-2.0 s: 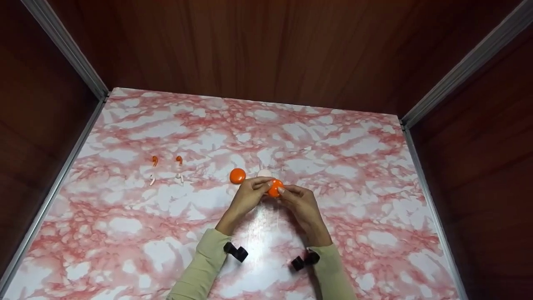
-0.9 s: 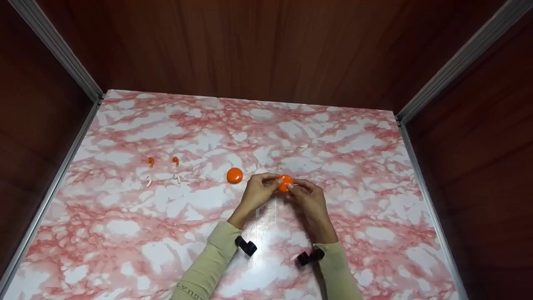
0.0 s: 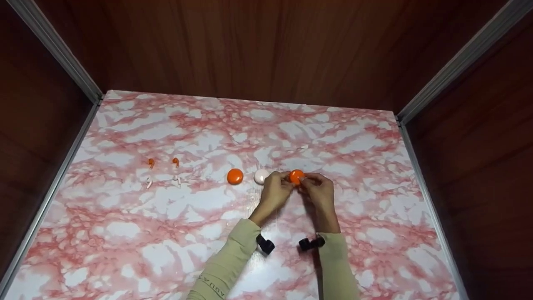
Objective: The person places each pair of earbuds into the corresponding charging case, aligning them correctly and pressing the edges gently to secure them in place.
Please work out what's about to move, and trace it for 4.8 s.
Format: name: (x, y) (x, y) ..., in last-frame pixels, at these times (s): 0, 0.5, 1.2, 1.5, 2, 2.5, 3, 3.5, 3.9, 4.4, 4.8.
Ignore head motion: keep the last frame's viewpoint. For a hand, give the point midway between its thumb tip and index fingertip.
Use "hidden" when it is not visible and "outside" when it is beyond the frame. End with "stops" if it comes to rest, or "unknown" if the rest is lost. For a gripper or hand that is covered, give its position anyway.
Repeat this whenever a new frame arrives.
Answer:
pale pink round charging case: (261, 177) (261, 177) (261, 177) (261, 177) (261, 177) (261, 177) (261, 177) (264, 177) (265, 178) (268, 179) (267, 186)
left hand: (298, 176) (303, 178) (304, 180) (298, 182) (287, 168) (265, 162) (262, 166) (264, 170) (266, 169) (268, 171) (269, 177)
right hand: (306, 173) (307, 175) (309, 174) (310, 174) (311, 168) (291, 171) (278, 173) (273, 172) (274, 174) (277, 175) (277, 180)

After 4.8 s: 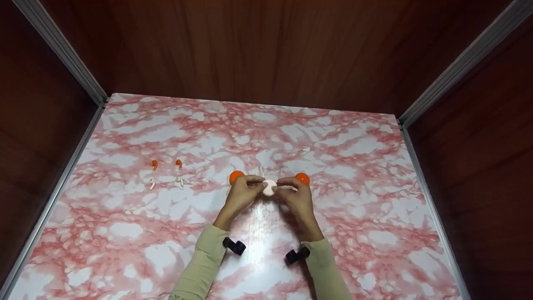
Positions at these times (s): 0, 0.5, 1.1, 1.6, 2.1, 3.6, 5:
left hand: (271, 179) (269, 182) (271, 184) (272, 184) (270, 180) (228, 160) (158, 174)

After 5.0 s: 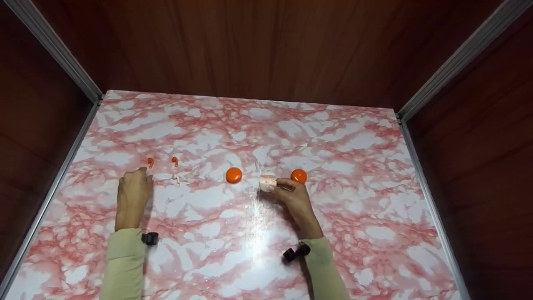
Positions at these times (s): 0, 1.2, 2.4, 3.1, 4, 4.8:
pale pink earbud: hidden hidden (190, 167) (233, 165) (262, 172) (266, 175)
left hand: (153, 171) (154, 177) (193, 161) (234, 159) (263, 166) (268, 169)

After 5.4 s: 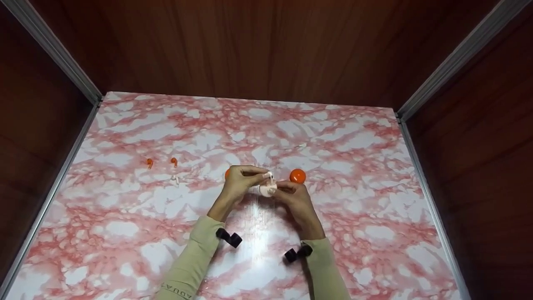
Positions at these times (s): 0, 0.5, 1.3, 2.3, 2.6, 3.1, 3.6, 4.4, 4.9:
left hand: (272, 171) (268, 166) (269, 169) (270, 175) (271, 175) (266, 174) (234, 163) (189, 160) (182, 168)

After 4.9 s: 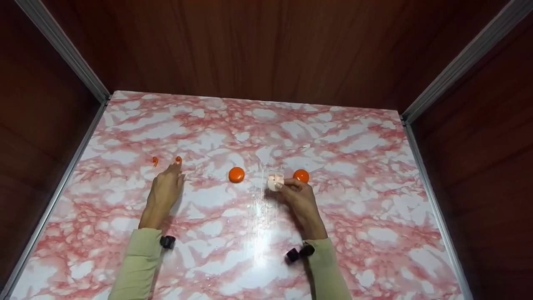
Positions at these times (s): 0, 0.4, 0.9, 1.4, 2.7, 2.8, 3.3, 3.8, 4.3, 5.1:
pale pink earbud: hidden hidden hidden hidden hidden hidden hidden (215, 168) (240, 169) (269, 170)
left hand: (187, 167) (186, 173) (188, 173) (189, 171) (184, 175) (184, 175) (193, 173) (220, 164) (242, 163) (271, 164)

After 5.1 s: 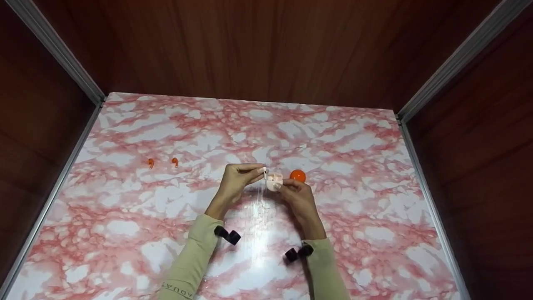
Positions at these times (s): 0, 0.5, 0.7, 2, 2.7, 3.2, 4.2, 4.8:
pale pink earbud: (265, 171) (272, 172) (274, 172) (275, 175) (277, 178) stops
left hand: (267, 165) (275, 166) (276, 167) (277, 171) stops

